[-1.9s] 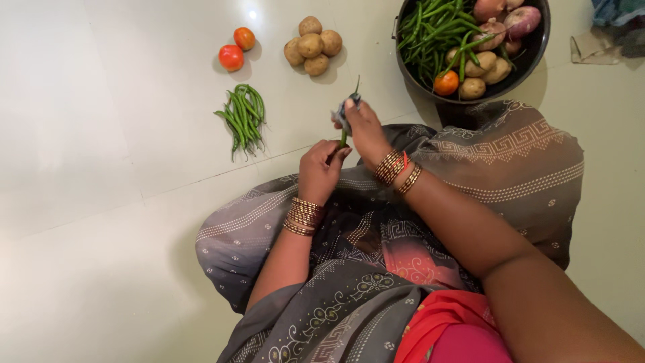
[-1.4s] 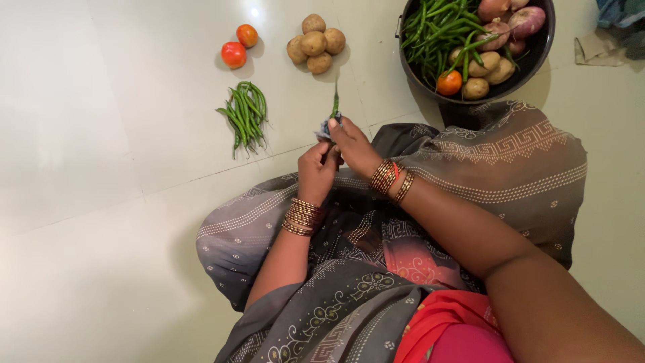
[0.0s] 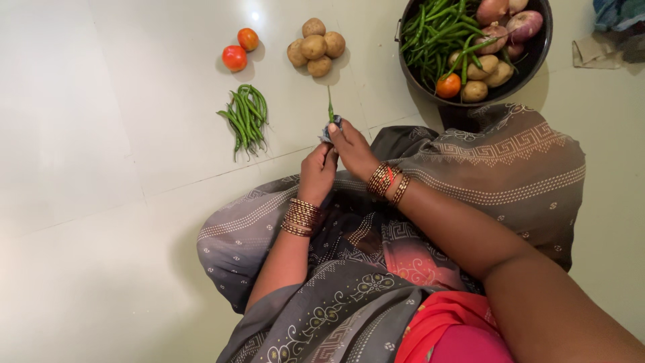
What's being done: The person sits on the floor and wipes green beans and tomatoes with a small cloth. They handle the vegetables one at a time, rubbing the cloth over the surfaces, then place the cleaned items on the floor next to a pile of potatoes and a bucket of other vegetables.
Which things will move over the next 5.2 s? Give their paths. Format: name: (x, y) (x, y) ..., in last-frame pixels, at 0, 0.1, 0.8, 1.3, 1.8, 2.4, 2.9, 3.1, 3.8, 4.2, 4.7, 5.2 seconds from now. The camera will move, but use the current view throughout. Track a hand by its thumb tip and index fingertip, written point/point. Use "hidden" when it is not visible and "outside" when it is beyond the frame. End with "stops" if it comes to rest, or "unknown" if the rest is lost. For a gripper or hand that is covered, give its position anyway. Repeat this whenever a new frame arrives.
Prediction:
long green chili: (332, 124) (338, 123) (340, 120) (335, 117) (331, 108) (341, 91) (354, 89) (345, 93) (345, 94) (350, 96) (344, 91) (366, 80)
small blue-grey cloth: (331, 130) (335, 124) (336, 123) (330, 124) (328, 116) (336, 101) (352, 73) (342, 89) (341, 98) (348, 88) (338, 103) (362, 78)
left hand: (335, 150)/(339, 149) (338, 151)/(341, 151) (337, 145)/(337, 155) (332, 141)/(336, 144) (334, 134)/(338, 143) (340, 116)/(353, 133) (353, 124)/(358, 125) (350, 124)/(356, 131) (343, 129)/(351, 144) (346, 131)/(353, 150) (339, 130)/(346, 149) (393, 188)/(396, 180)
right hand: (332, 125)/(329, 132) (338, 118)/(335, 130) (342, 112)/(335, 127) (336, 118)/(330, 131) (333, 110)/(328, 126) (344, 87)/(328, 104) (359, 62)/(346, 77) (349, 77)/(337, 93) (347, 86)/(336, 102) (355, 76)/(344, 90) (342, 89)/(333, 104) (371, 60)/(359, 76)

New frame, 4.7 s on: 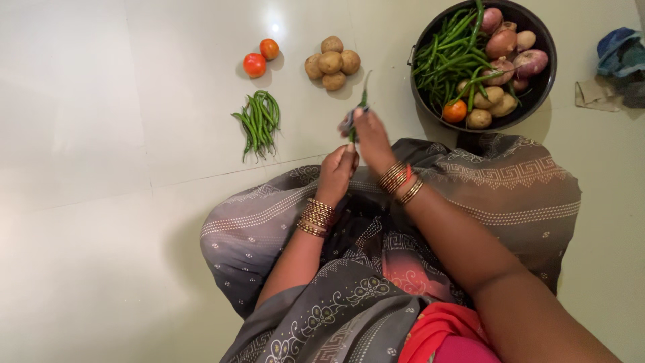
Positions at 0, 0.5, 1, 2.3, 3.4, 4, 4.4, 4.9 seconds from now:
long green chili: (361, 111) (383, 103) (377, 105) (304, 102) (374, 125) (372, 123) (356, 116) (370, 121)
small blue-grey cloth: (353, 121) (379, 101) (372, 103) (375, 115) (384, 106) (380, 106) (350, 126) (370, 112)
left hand: (350, 147)/(355, 166) (393, 208)/(396, 201) (380, 214)/(377, 211) (297, 130)/(293, 123) (367, 155)/(375, 155) (362, 149)/(364, 156) (348, 143)/(353, 150) (359, 150)/(357, 151)
right hand: (359, 109)/(348, 121) (391, 86)/(377, 98) (380, 90)/(367, 101) (377, 98)/(362, 115) (392, 92)/(378, 102) (386, 94)/(374, 103) (355, 118)/(343, 125) (374, 104)/(364, 112)

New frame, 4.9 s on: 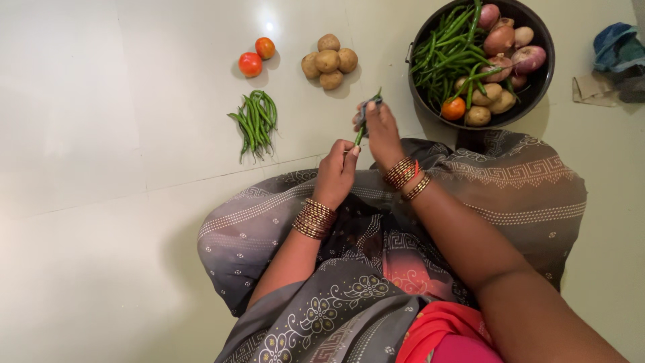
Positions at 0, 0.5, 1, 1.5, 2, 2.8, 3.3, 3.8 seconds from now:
small blue-grey cloth: (366, 112) (371, 109) (348, 127) (367, 112) (364, 122) (373, 116) (354, 127) (348, 130)
right hand: (370, 104)/(360, 112) (374, 98)/(365, 108) (350, 122)/(341, 129) (374, 101)/(360, 116) (375, 103)/(362, 117) (385, 96)/(370, 110) (364, 115)/(351, 127) (355, 122)/(344, 130)

